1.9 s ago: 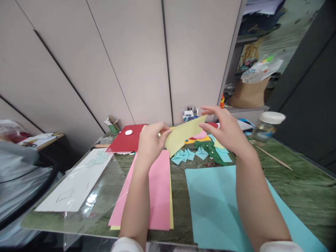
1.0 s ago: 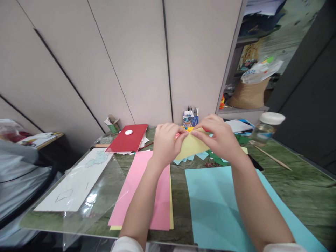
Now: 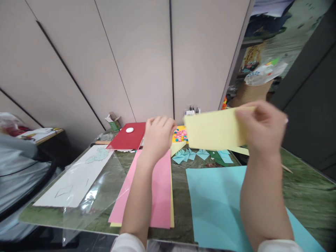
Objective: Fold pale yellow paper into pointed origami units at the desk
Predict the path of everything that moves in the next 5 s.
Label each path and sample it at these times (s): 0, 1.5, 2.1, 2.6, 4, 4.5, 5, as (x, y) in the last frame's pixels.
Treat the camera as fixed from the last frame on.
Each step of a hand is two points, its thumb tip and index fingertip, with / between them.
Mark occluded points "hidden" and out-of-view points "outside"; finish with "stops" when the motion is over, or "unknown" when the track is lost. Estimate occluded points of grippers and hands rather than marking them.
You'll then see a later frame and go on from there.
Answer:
pale yellow paper sheet: (215, 130) (215, 128) (207, 134) (191, 138) (196, 136) (210, 134) (204, 141)
left hand: (172, 126)/(172, 129) (174, 130)/(174, 134) (184, 130)/(181, 130) (190, 135)/(186, 139) (176, 131)/(174, 136) (156, 125)/(154, 130) (196, 133)/(194, 131)
right hand: (244, 111)/(245, 110) (238, 112)/(239, 114) (230, 115)/(231, 119) (194, 133)/(194, 133) (222, 127)/(220, 131) (234, 122)/(235, 124) (210, 133)/(211, 134)

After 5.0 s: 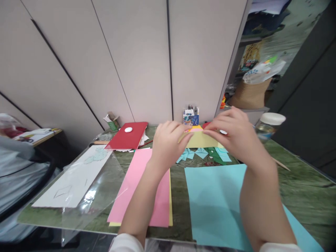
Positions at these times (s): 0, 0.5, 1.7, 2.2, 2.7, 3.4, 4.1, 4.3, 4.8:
pale yellow paper sheet: (200, 140) (202, 138) (220, 128) (198, 140) (199, 161) (194, 147) (191, 150) (189, 144) (192, 145)
left hand: (191, 133)/(189, 131) (186, 131)/(183, 135) (193, 134)/(190, 127) (176, 127)/(177, 125) (190, 137)/(195, 138) (184, 133)/(188, 133) (179, 132)/(184, 133) (180, 133)/(186, 135) (175, 131)/(182, 133)
right hand: (206, 132)/(207, 133) (218, 129)/(221, 132) (250, 116)/(252, 120) (238, 164)/(228, 154) (203, 155)/(192, 139) (196, 151)/(185, 133) (200, 150)/(191, 135) (198, 151)/(187, 132) (198, 138)/(197, 136)

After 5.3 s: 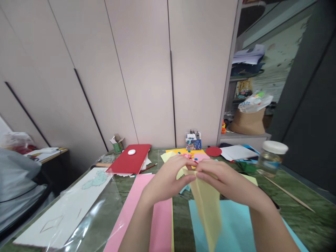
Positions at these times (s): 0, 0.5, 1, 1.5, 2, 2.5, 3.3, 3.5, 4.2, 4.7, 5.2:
pale yellow paper sheet: (207, 203) (195, 196) (195, 195) (198, 198) (199, 200) (196, 201) (198, 207) (201, 200) (201, 200) (197, 194) (199, 190)
left hand: (195, 176)/(198, 169) (192, 174)/(191, 177) (192, 173)/(191, 177) (194, 172)/(194, 176) (195, 175)/(194, 180) (193, 177)/(195, 183) (196, 176)/(196, 181) (194, 174)/(195, 175) (189, 171)/(182, 179) (183, 171)/(178, 174) (177, 167)/(172, 173)
right hand: (197, 173)/(205, 184) (195, 174)/(194, 180) (197, 174)/(194, 179) (199, 175)/(196, 180) (200, 177)/(199, 184) (201, 178)/(199, 185) (204, 178)/(203, 184) (207, 173)/(210, 180) (209, 171)/(210, 175) (214, 168)/(217, 173) (217, 164)/(219, 168)

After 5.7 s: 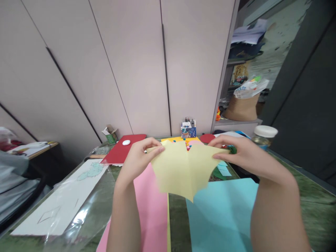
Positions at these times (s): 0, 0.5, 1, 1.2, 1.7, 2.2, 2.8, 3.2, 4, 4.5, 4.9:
pale yellow paper sheet: (185, 168) (189, 162) (193, 153) (192, 150) (191, 148) (186, 148) (182, 142) (178, 142) (175, 135) (173, 133) (167, 132)
left hand: (163, 147)/(161, 151) (157, 144)/(163, 145) (158, 138)/(158, 129) (163, 139)/(157, 123) (161, 141)/(160, 127) (158, 141)/(157, 127) (160, 142)/(151, 122) (158, 142)/(150, 124) (161, 143)/(160, 134) (159, 141)/(156, 131) (158, 140)/(154, 128)
right hand: (213, 152)/(209, 148) (213, 140)/(216, 145) (220, 128)/(224, 121) (222, 125)/(225, 116) (226, 123)/(231, 126) (222, 125)/(221, 122) (220, 128)/(223, 132) (224, 125)/(225, 129) (221, 127)/(218, 125) (222, 126)/(221, 122) (211, 134)/(210, 118)

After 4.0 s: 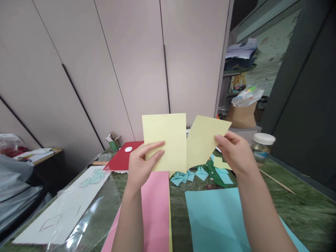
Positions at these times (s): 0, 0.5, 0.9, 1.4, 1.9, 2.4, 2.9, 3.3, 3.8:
pale yellow paper sheet: (176, 143) (174, 142) (169, 141) (162, 138) (159, 135) (159, 130) (159, 131) (171, 142) (182, 143)
pale yellow paper half sheet: hidden hidden hidden (205, 141) (205, 135) (211, 130) (213, 132) (196, 142) (184, 144)
left hand: (164, 151)/(163, 143) (162, 150)/(159, 140) (161, 148)/(157, 138) (160, 149)/(153, 135) (160, 149)/(156, 138) (163, 152)/(155, 134) (163, 152)/(159, 137) (177, 152)/(177, 139) (179, 150)/(176, 136)
right hand: (215, 137)/(213, 135) (217, 136)/(216, 132) (207, 144)/(206, 129) (214, 139)/(212, 135) (213, 141)/(216, 141) (221, 133)/(222, 134) (224, 135)/(225, 133) (207, 140)/(210, 143) (195, 142)/(197, 143)

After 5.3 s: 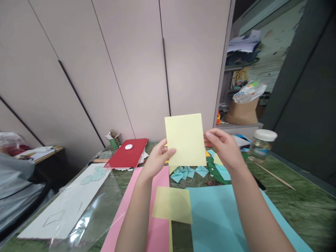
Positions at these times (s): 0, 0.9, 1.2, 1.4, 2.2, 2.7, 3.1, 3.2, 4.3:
pale yellow paper sheet: (185, 140) (186, 144) (185, 144) (185, 144) (197, 185) (186, 144) (188, 133) (184, 132) (180, 135)
left hand: (177, 148)/(178, 137) (175, 152)/(179, 141) (174, 152)/(177, 140) (174, 152)/(177, 140) (179, 178)/(186, 177) (144, 133)/(155, 130) (174, 143)/(169, 132) (172, 141)/(165, 131) (171, 141)/(176, 139)
right hand: (206, 134)/(205, 137) (211, 137)/(210, 133) (213, 148)/(212, 138) (214, 142)/(211, 135) (214, 148)/(205, 140) (208, 135)/(210, 138) (212, 131)/(213, 136) (209, 132)/(210, 134) unknown

